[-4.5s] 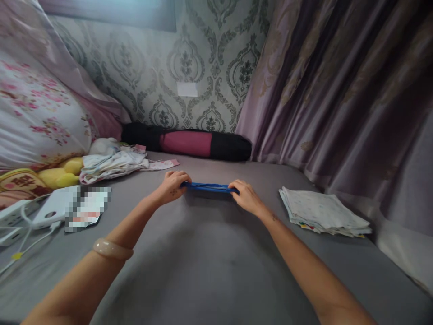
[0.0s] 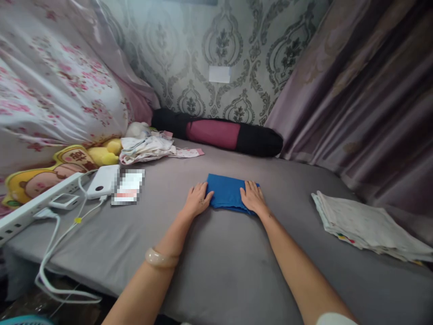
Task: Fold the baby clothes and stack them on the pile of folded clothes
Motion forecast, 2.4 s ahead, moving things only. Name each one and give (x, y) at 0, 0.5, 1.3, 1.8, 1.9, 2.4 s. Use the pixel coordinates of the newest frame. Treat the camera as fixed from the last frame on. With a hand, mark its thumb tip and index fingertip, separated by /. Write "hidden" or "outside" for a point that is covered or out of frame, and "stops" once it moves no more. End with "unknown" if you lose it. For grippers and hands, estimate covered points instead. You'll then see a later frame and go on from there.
blue folded cloth: (227, 192) (236, 194) stops
left hand: (212, 192)/(208, 184) (202, 188)/(202, 181) (198, 186)/(199, 180) (196, 185)/(198, 180) (195, 185)/(197, 180) (202, 187)/(205, 181)
right hand: (243, 189)/(247, 182) (225, 186)/(229, 178) (211, 184)/(216, 176) (206, 182)/(211, 174) (204, 183)/(208, 174) (210, 180)/(212, 174)

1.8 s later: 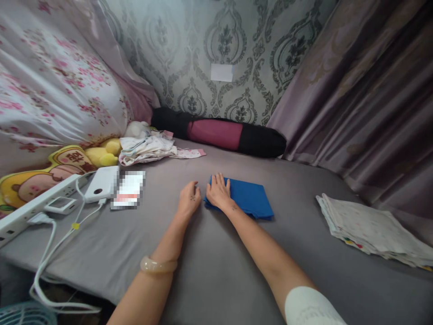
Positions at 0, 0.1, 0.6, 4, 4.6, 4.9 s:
blue folded cloth: (240, 196) (240, 196) (239, 196) (271, 196) (357, 213) (385, 220)
right hand: (209, 185)/(213, 176) (206, 185)/(210, 176) (212, 183)/(214, 175) (303, 197)/(306, 199) (405, 218)/(427, 224) (432, 225)/outside

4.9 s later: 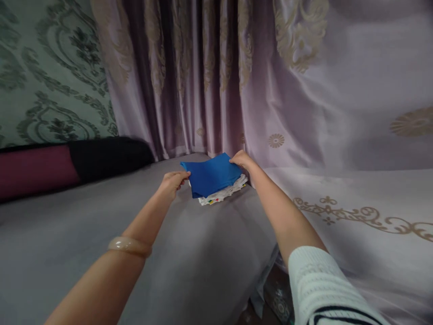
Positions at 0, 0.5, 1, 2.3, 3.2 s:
blue folded cloth: (212, 174) (220, 172) (219, 178) (215, 183) (219, 178)
left hand: (192, 174)/(189, 176) (206, 173)/(202, 177) (203, 181)/(201, 185) (207, 196)/(202, 186) unknown
right hand: (230, 163)/(233, 163) (240, 159)/(240, 159) (239, 165)/(239, 162) (224, 172)/(226, 169) (202, 179)/(206, 173)

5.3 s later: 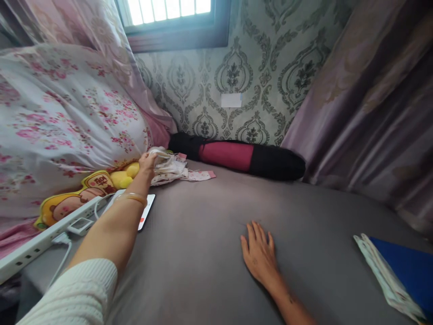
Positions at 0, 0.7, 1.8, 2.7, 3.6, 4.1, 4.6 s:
white baby shirt with blue trim: (164, 163) (217, 175) (276, 244) (267, 254) (263, 253) (275, 239) (260, 213)
left hand: (159, 154)/(156, 154) (203, 149)/(203, 149) (258, 218)/(261, 211) (260, 221)/(256, 211) (225, 189)/(223, 186) unknown
right hand: (243, 238)/(247, 226) (254, 232)/(253, 221) (318, 232)/(320, 247) (272, 226)/(270, 228) (320, 210)/(313, 209) (338, 207)/(331, 205) (312, 189)/(309, 192)

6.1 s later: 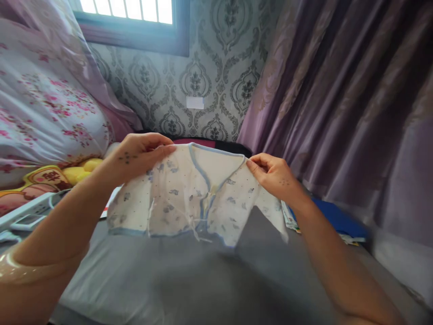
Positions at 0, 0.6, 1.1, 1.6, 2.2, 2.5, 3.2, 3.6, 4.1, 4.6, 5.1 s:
white baby shirt with blue trim: (200, 194) (203, 232) (203, 230) (205, 219) (205, 216) (204, 214) (205, 212) (205, 212) (206, 212) (206, 213) (204, 210)
left hand: (175, 151)/(175, 152) (188, 192)/(189, 195) (194, 190)/(193, 192) (194, 184)/(194, 186) (194, 185)/(195, 185) (184, 187)/(183, 184) (174, 211)/(173, 202) (173, 208)/(172, 209) (164, 180)/(162, 182) (158, 182)/(156, 183) (160, 197)/(154, 197)
right hand: (247, 162)/(245, 167) (223, 197)/(223, 200) (223, 196)/(224, 200) (222, 189)/(222, 191) (222, 187)/(222, 189) (234, 185)/(232, 193) (247, 209)/(249, 211) (250, 205)/(251, 207) (257, 194)/(256, 193) (257, 197)/(258, 197) (256, 209)/(255, 208)

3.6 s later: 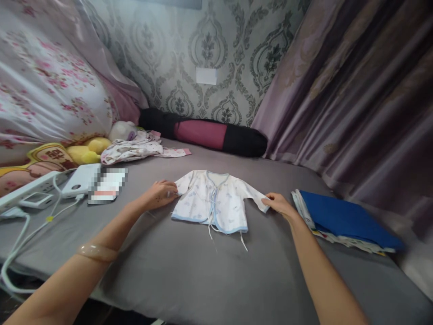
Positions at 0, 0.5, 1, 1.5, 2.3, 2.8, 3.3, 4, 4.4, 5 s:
left hand: (178, 196)/(178, 196) (170, 166)/(167, 168) (164, 167)/(162, 167) (165, 184)/(160, 183) (176, 212)/(180, 211) (171, 216)/(180, 211) (204, 202)/(209, 200) (208, 212)/(208, 211) (213, 210)/(214, 213) (209, 207)/(211, 197)
right hand: (262, 200)/(263, 201) (270, 188)/(269, 186) (270, 190)/(271, 190) (268, 205)/(267, 202) (248, 230)/(244, 215) (254, 236)/(247, 223) (213, 213)/(214, 208) (217, 207)/(218, 208) (216, 199)/(216, 200) (225, 202)/(227, 192)

